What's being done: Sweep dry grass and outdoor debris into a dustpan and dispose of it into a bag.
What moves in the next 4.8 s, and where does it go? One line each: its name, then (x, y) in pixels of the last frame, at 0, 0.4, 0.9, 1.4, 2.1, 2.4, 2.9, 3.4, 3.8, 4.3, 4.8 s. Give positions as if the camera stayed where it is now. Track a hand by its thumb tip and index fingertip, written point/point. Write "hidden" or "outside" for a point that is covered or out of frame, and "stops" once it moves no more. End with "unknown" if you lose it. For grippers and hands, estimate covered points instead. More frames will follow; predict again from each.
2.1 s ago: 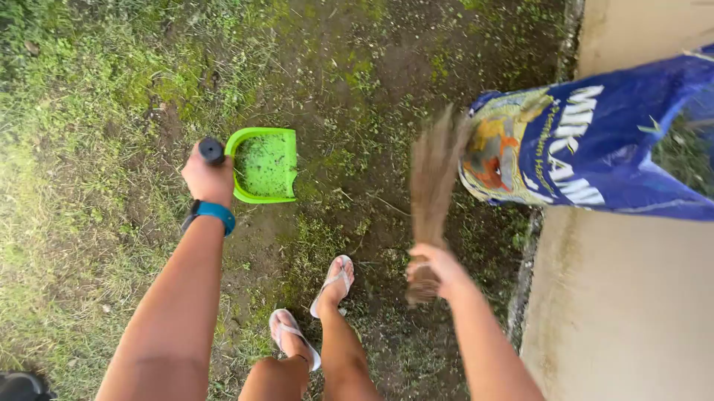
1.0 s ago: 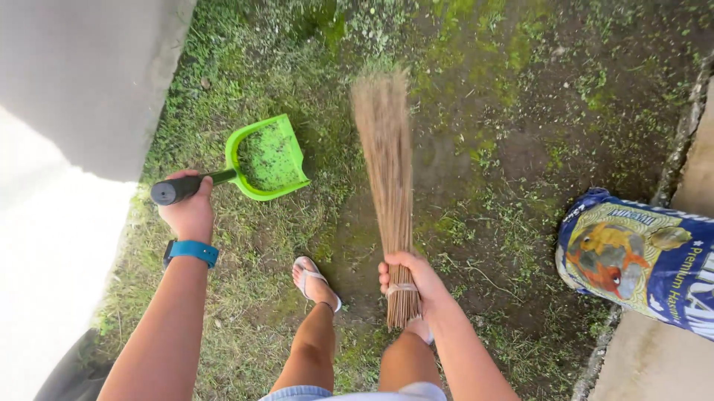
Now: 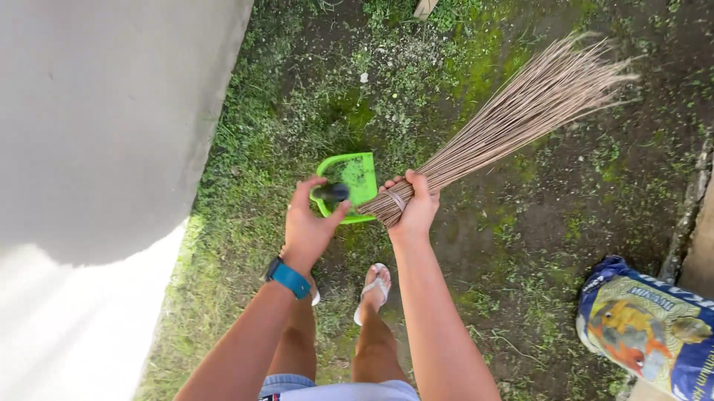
brown stick broom: (496, 134) (458, 129) (486, 136) (485, 138) (493, 134) (473, 131) (468, 125) (462, 119) (497, 126) (581, 136) (498, 80)
left hand: (346, 204)/(323, 181) (408, 149)/(405, 137) (488, 108)/(490, 125) (509, 165)/(504, 112) (490, 161)/(490, 126) (490, 143)/(489, 113) (426, 146)/(453, 135) (488, 138)/(489, 120) (506, 128)/(497, 107) (482, 123)/(472, 104) (330, 9)/(336, 14)
right hand: (410, 173)/(413, 175) (416, 149)/(397, 140) (482, 130)/(466, 128) (508, 145)/(480, 145) (493, 143)/(523, 99) (515, 128)/(525, 101) (468, 111)/(476, 95) (476, 108)/(489, 97) (522, 164)/(487, 182) (547, 126)/(527, 125) (564, 91)/(539, 77)

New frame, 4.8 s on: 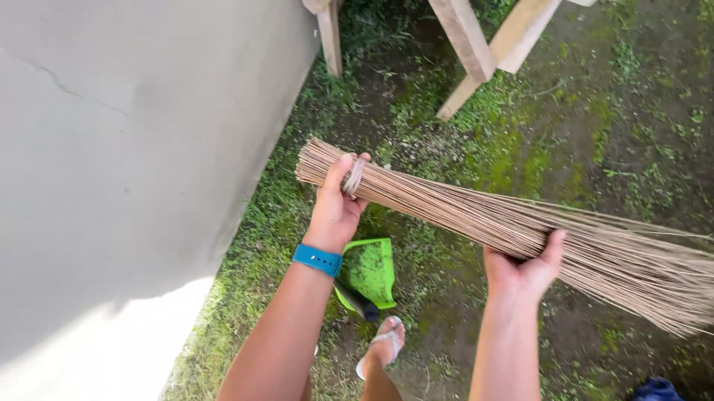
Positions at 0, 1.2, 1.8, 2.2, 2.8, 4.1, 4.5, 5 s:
green long-handled dustpan: (366, 274) (366, 274) (366, 274) (366, 274) (364, 263) (307, 183) stops
brown stick broom: (496, 223) (372, 147) (360, 162) (366, 200) (411, 269) (419, 181) (417, 185) (416, 190)
left hand: (346, 160)/(352, 158) (163, 132)/(199, 130) (209, 131)/(212, 130) (364, 210)/(346, 168) (357, 314)/(368, 302) (349, 248)/(363, 249) (372, 306)/(378, 291) (366, 310)/(342, 278)
right hand: (564, 233)/(542, 213) (366, 131)/(375, 140) (341, 147)/(325, 154) (389, 178)/(373, 179) (405, 315)/(407, 323) (382, 236)/(374, 236) (381, 240)/(372, 240) (359, 248)/(366, 238)

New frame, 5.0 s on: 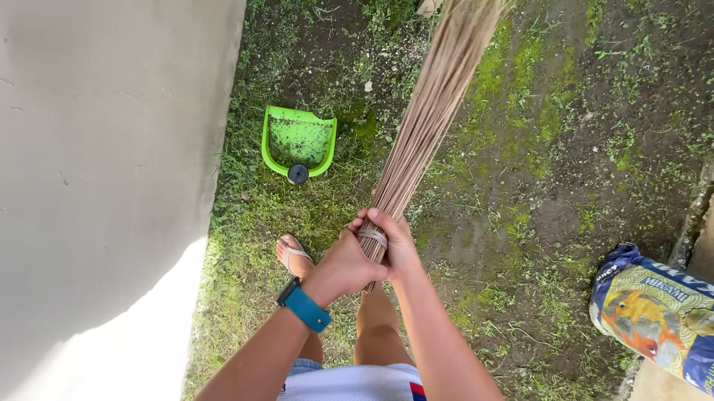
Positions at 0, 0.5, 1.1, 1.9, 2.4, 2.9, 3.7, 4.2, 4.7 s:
green long-handled dustpan: (298, 144) (298, 144) (298, 144) (293, 145) (254, 178) (246, 180) (236, 136) (248, 109) (228, 121)
brown stick broom: (424, 134) (426, 140) (414, 166) (407, 231) (352, 236) (347, 244) (409, 127) (387, 46) (322, 82)
left hand: (388, 271)/(354, 239) (321, 234)/(334, 215) (323, 219)/(344, 196) (298, 179)/(292, 169) (240, 198)/(235, 192) (238, 196)/(232, 192) (200, 177)/(185, 170) (231, 118)/(215, 109) (212, 180)/(199, 175)
right hand: (373, 211)/(374, 195) (358, 215)/(356, 214) (376, 203)/(368, 202) (410, 292)/(409, 296) (362, 302)/(361, 280) (369, 310)/(365, 281) (407, 178)/(414, 168) (415, 104)/(423, 76) (370, 128)/(369, 97)

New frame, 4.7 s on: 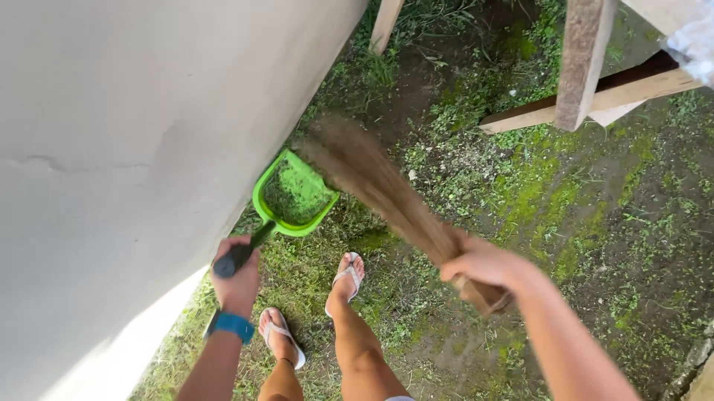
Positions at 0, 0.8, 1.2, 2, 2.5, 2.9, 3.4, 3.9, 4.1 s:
green long-handled dustpan: (292, 196) (237, 282) (225, 303) (206, 347) (186, 376) outside outside outside outside
brown stick broom: (402, 208) (333, 276) (299, 357) (337, 387) outside outside outside outside outside
left hand: (257, 250)/(247, 242) (213, 312)/(203, 307) (209, 334)/(197, 329) (167, 377)/(156, 374) outside outside outside outside outside
right hand: (438, 279)/(437, 233) (358, 345)/(360, 295) outside/(344, 363) outside/(368, 387) outside outside outside outside outside

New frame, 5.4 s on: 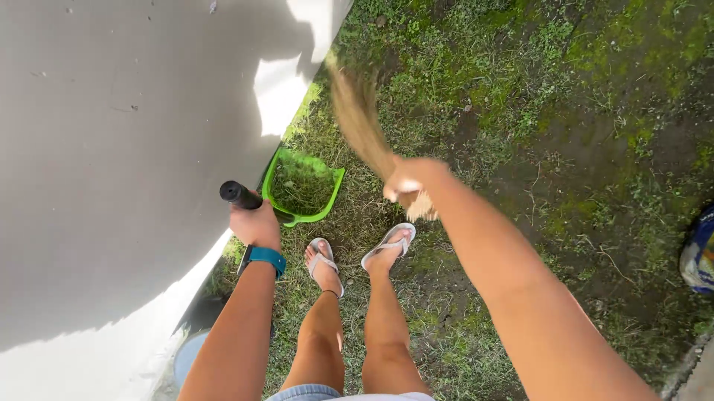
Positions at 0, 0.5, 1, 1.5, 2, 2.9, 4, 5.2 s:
green long-handled dustpan: (301, 188) (299, 188) (314, 192) (349, 201) (347, 201) (293, 214) (264, 236) (339, 214)
brown stick broom: (370, 143) (415, 113) (494, 222) (440, 286) (406, 302) (432, 244) (361, 263) (498, 276)
left hand: (266, 200)/(253, 197) (272, 206)/(258, 201) (265, 235)/(249, 228) (321, 203)/(319, 195) (319, 212)/(319, 203) (257, 226)/(250, 220) (223, 256)/(212, 253) (269, 279)/(252, 278)
right hand: (399, 203)/(398, 155) (452, 173)/(442, 120) (548, 312)/(548, 249) (466, 372)/(471, 316) (411, 379)/(415, 331) (450, 321)/(456, 256) (416, 318)/(388, 259) (548, 373)/(536, 317)

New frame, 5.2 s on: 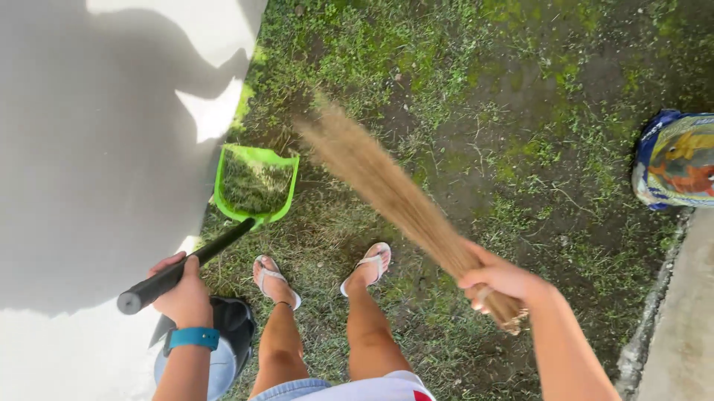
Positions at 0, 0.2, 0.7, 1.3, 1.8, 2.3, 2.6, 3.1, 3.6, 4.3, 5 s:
green long-handled dustpan: (254, 187) (300, 157) (371, 148) (410, 144) (371, 120) (354, 116) (320, 113) (303, 106) (287, 103) (286, 102) (485, 147)
brown stick broom: (407, 212) (512, 168) (540, 216) (524, 247) (405, 211) (468, 148) (449, 164) (366, 167) (429, 25) (387, 129) (590, 221)
left hand: (193, 257)/(174, 258) (237, 220)/(219, 220) (322, 165)/(316, 158) (362, 144)/(361, 134) (341, 123)/(342, 114) (292, 123)/(289, 109) (274, 133)/(270, 122) (275, 131)/(271, 120) (245, 129)/(233, 118) (262, 136)/(253, 126) (436, 166)/(431, 159)
right hand: (458, 286)/(452, 243) (516, 221)/(523, 189) (556, 292)/(556, 267) (558, 330)/(548, 301) (419, 280)/(415, 244) (445, 194)/(443, 201) (477, 221)/(471, 191) (393, 226)/(392, 189) (424, 90)/(435, 69) (388, 186)/(391, 189) (613, 341)/(611, 269)

